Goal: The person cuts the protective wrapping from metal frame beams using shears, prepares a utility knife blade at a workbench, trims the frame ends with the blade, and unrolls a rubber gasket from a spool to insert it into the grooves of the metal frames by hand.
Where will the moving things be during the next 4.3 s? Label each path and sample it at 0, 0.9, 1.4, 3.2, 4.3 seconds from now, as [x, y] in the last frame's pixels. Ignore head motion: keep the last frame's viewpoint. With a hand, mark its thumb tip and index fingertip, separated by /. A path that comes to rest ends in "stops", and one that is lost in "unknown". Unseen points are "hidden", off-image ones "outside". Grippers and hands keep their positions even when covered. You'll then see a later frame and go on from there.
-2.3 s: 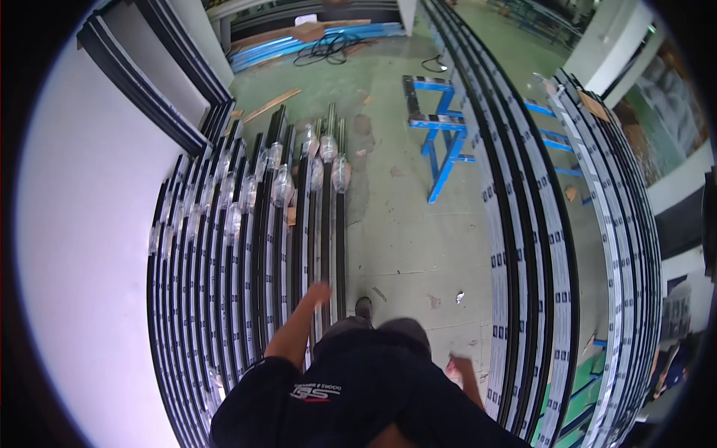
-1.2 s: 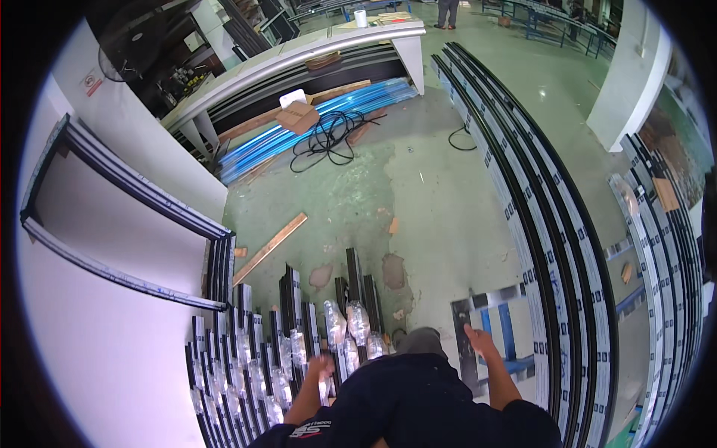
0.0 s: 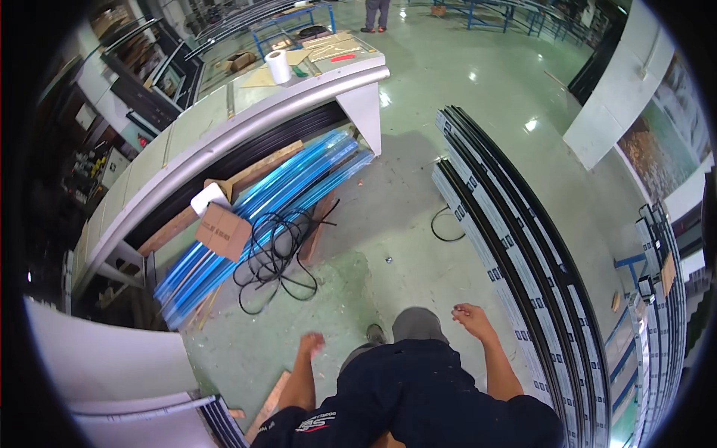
left hand: [319, 334]/[322, 335] [343, 113]/[346, 118] [379, 49]/[379, 47] [358, 52]/[358, 55] [289, 14]/[287, 18]
right hand: [455, 312]/[454, 309] [435, 99]/[432, 100] [448, 84]/[447, 88] [389, 30]/[389, 32] [313, 6]/[315, 1]

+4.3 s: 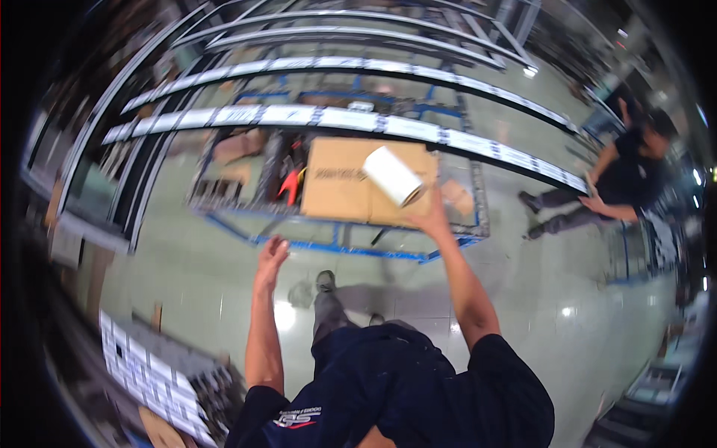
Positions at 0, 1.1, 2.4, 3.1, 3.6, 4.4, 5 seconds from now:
roll of clear stretch film: [393, 176] [457, 226] [270, 227] [272, 223] [274, 212] [277, 161] hidden
stack of flattened cardboard boxes: [364, 181] [249, 159] [262, 214] [264, 203] [266, 202] [275, 170] hidden
metal shears: hidden hidden [336, 184] [338, 191] [349, 180] [413, 174] [489, 376]
left hand: [284, 245]/[279, 237] [186, 184]/[192, 185] [213, 244]/[218, 244] [217, 219]/[220, 222] [216, 217]/[219, 223] [314, 152]/[318, 136] [480, 376]/[477, 374]
right hand: [404, 219]/[430, 187] [465, 261]/[463, 258] [337, 183]/[347, 184] [338, 191]/[340, 195] [356, 177]/[353, 182] [442, 180]/[433, 175] [492, 377]/[485, 360]

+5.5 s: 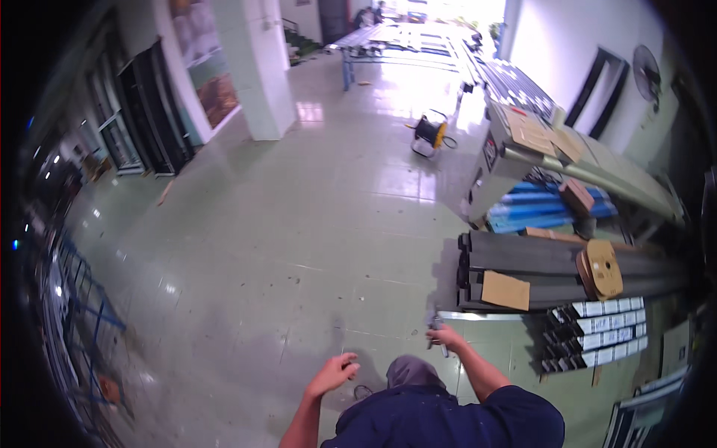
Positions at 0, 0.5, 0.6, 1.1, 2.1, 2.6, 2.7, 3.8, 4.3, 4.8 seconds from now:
metal shears: [437, 330] [465, 274] [463, 252] [466, 181] [485, 124] [500, 130] [503, 130] [539, 132] [526, 107] [524, 99]
left hand: [356, 367]/[356, 359] [331, 313]/[333, 319] [340, 299]/[340, 305] [371, 159]/[370, 163] [412, 127]/[411, 131] [433, 93]/[431, 95] [434, 104]/[432, 108] [493, 127]/[493, 131] [488, 87]/[487, 90] [482, 63]/[481, 63]
right hand: [425, 334]/[426, 333] [458, 271]/[457, 275] [456, 248]/[455, 253] [460, 178]/[460, 182] [489, 121]/[487, 121] [504, 127]/[503, 127] [507, 127]/[506, 128] [538, 129]/[539, 129] [525, 105]/[525, 107] [521, 98]/[522, 100]

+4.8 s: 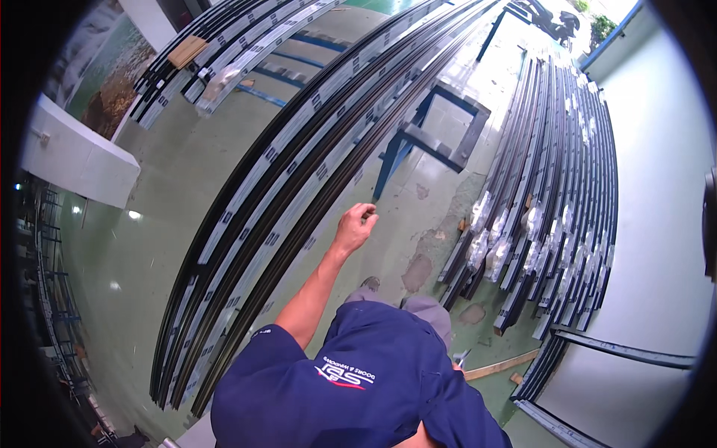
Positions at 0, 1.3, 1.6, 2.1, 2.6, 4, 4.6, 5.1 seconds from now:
metal shears: [462, 360] hidden hidden hidden hidden [567, 65] [560, 47] [553, 25]
left hand: [375, 217]/[374, 211] [464, 130]/[452, 133] [479, 89]/[471, 92] [510, 39]/[510, 42] [497, 11]/[496, 9] outside outside outside
right hand: [452, 357]/[450, 361] [547, 201]/[547, 204] [554, 167]/[554, 169] [520, 64]/[520, 66] [536, 70]/[536, 72] [565, 64]/[565, 66] [558, 46]/[558, 48] [551, 23]/[551, 24]

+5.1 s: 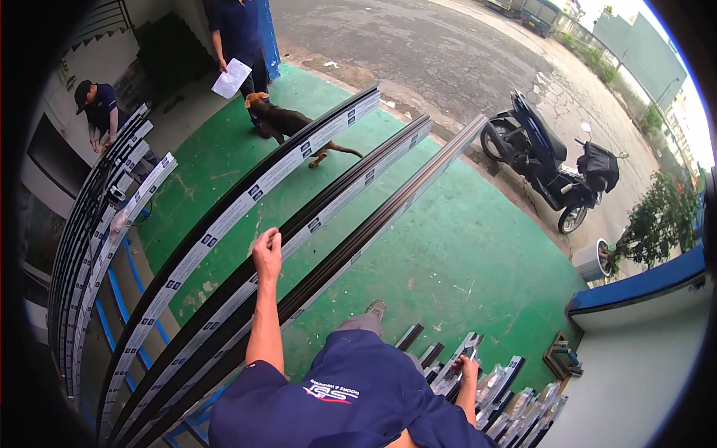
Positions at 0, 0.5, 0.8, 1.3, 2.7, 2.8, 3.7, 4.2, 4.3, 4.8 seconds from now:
metal shears: [466, 364] [511, 213] [471, 108] [391, 104] [383, 91] [384, 90] [382, 89] [382, 90] [382, 90] [394, 92]
left hand: [277, 236]/[275, 231] [359, 113]/[356, 111] [362, 96]/[357, 97] [368, 93]/[367, 97] [367, 81]/[365, 87] [367, 81]/[366, 87] [367, 82]/[365, 88] stops
right hand: [463, 355]/[462, 355] [509, 216]/[503, 213] [470, 111]/[466, 116] [392, 106]/[395, 113] [386, 94]/[387, 99] [387, 94]/[388, 99] [384, 90]/[389, 97] [384, 92]/[388, 98] [384, 92]/[389, 98] [390, 91]/[393, 101]

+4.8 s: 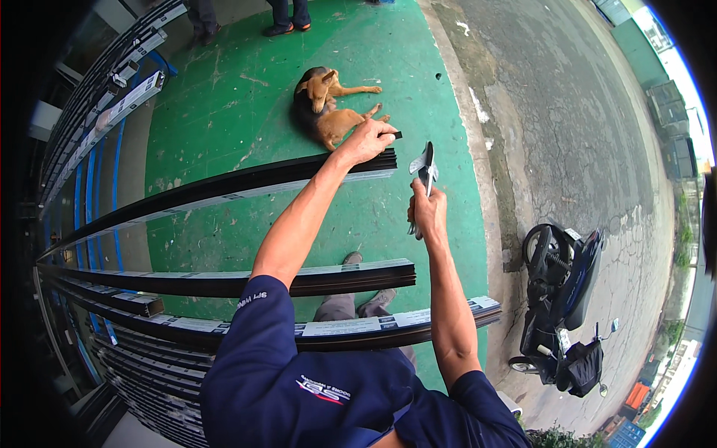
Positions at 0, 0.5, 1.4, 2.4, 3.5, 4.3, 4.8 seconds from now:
metal shears: [423, 183] [427, 207] [464, 234] [405, 258] [460, 279] [388, 144] [389, 140]
left hand: [392, 137]/[393, 138] [381, 150]/[384, 146] [344, 153]/[321, 154] [264, 167]/[261, 167] [321, 179]/[322, 149] [338, 192]/[336, 155] [162, 210]/[151, 194]
right hand: [415, 180]/[410, 193] [424, 204]/[415, 212] [461, 232]/[450, 229] [394, 263]/[395, 250] [445, 291]/[443, 277] [387, 159]/[394, 155] [386, 156]/[397, 153]

